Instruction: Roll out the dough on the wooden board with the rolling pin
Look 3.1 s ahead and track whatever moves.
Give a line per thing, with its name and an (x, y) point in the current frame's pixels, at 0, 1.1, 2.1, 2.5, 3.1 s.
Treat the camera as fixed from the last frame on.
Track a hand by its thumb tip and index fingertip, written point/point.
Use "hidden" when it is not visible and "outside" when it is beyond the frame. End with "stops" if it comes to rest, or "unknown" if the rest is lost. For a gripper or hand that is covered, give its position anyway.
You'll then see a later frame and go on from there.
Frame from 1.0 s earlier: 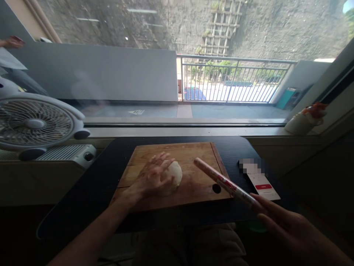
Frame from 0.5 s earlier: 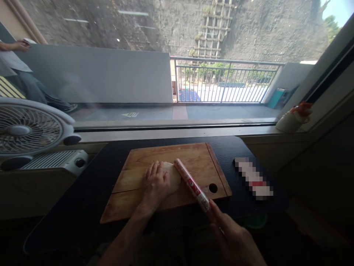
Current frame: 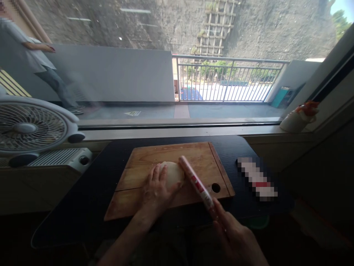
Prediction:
wooden rolling pin: (202, 191) (159, 177) (155, 168) (156, 171) (156, 171)
pale dough: (171, 177) (166, 182) (168, 183) (166, 183) (157, 187)
left hand: (178, 182)/(167, 165) (155, 179)/(157, 172) (145, 178)/(145, 170) (141, 183)/(143, 172) (148, 180)/(148, 176)
right hand: (224, 218)/(220, 195) (170, 158)/(172, 162) (162, 150)/(163, 150) (164, 155)/(165, 152) (157, 161)/(155, 156)

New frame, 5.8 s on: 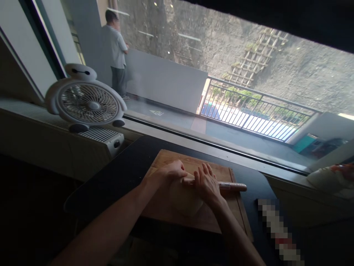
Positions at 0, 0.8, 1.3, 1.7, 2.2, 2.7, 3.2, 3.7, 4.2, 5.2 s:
wooden rolling pin: (213, 185) (212, 183) (215, 185) (213, 178) (214, 181) (213, 183) (214, 186) (207, 180) (210, 179) (207, 178)
pale dough: (185, 197) (184, 195) (183, 191) (182, 186) (182, 186) (180, 187) (182, 186) (180, 192) (183, 192) (181, 199)
left hand: (187, 176)/(183, 177) (183, 170)/(179, 177) (183, 171)/(179, 174) (178, 169)/(175, 175) (176, 168)/(174, 175) (176, 168)/(174, 176) (180, 165)/(176, 171) (174, 173)/(173, 173) (176, 170)/(176, 173) (174, 175)/(173, 178)
right hand: (198, 175)/(198, 172) (195, 168)/(193, 167) (201, 170)/(198, 171) (191, 160)/(190, 162) (188, 164)/(189, 160) (186, 168)/(187, 163) (191, 172)/(192, 169) (184, 169)/(184, 166) (189, 168)/(189, 165) (187, 166)/(187, 161)

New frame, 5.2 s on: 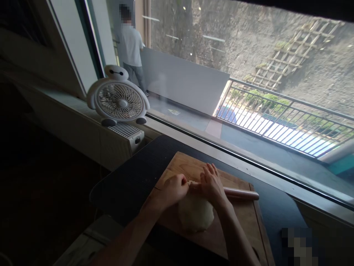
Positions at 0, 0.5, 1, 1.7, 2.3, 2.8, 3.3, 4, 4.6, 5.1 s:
wooden rolling pin: (225, 191) (226, 192) (228, 193) (238, 195) (246, 206) (232, 192) (234, 196) (246, 205) (243, 203) (243, 196)
pale dough: (195, 210) (195, 208) (196, 208) (198, 203) (199, 203) (199, 204) (199, 206) (203, 194) stops
left hand: (190, 182)/(188, 184) (187, 181)/(186, 188) (196, 181)/(192, 186) (193, 180)/(193, 183) (193, 182)/(192, 187) (192, 182)/(193, 187) (192, 182)/(194, 187) (198, 180)/(194, 181) (204, 182)/(199, 181) (198, 181)/(196, 179)

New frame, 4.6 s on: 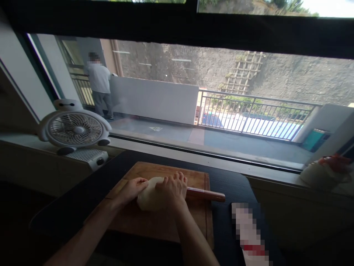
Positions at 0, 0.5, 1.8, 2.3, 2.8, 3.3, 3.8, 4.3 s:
wooden rolling pin: (190, 192) (189, 186) (185, 191) (185, 188) (183, 187) (181, 193) (180, 199) (183, 181)
pale dough: (154, 194) (155, 193) (152, 194) (151, 194) (150, 197) (149, 197) (150, 198) (147, 195)
right hand: (168, 177)/(169, 180) (167, 170)/(171, 168) (160, 177)/(165, 173) (163, 177)/(167, 174) (159, 176)/(165, 172) (152, 188)/(162, 177) (151, 194)/(159, 182) (157, 177)/(159, 173)

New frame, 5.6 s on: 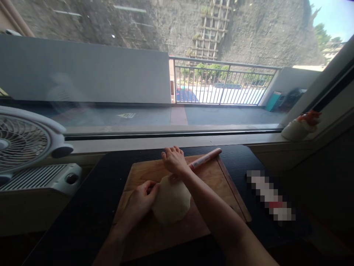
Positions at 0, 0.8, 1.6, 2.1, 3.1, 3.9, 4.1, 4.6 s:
wooden rolling pin: (196, 163) (199, 172) (198, 169) (206, 173) (205, 176) (213, 187) (203, 169) (203, 170)
right hand: (165, 155)/(166, 152) (163, 172)/(164, 165) (162, 165)/(163, 158) (178, 170)/(176, 164) (175, 179)/(174, 170) (186, 182)/(183, 177) (174, 158)/(174, 156) (171, 164)/(172, 162)

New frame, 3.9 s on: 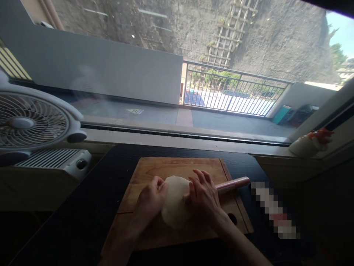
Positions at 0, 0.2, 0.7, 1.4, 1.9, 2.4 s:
wooden rolling pin: (218, 190) (209, 171) (208, 173) (212, 182) (209, 174) (208, 170)
left hand: (169, 180)/(167, 184) (168, 184)/(166, 182) (169, 184)/(170, 185) (170, 184)/(170, 186) (176, 178)/(173, 184) (171, 182)/(171, 181)
right hand: (192, 181)/(189, 176) (181, 157)/(181, 154) (178, 162)/(179, 160) (177, 177)/(177, 168) (183, 163)/(182, 159) (179, 159)/(181, 159)

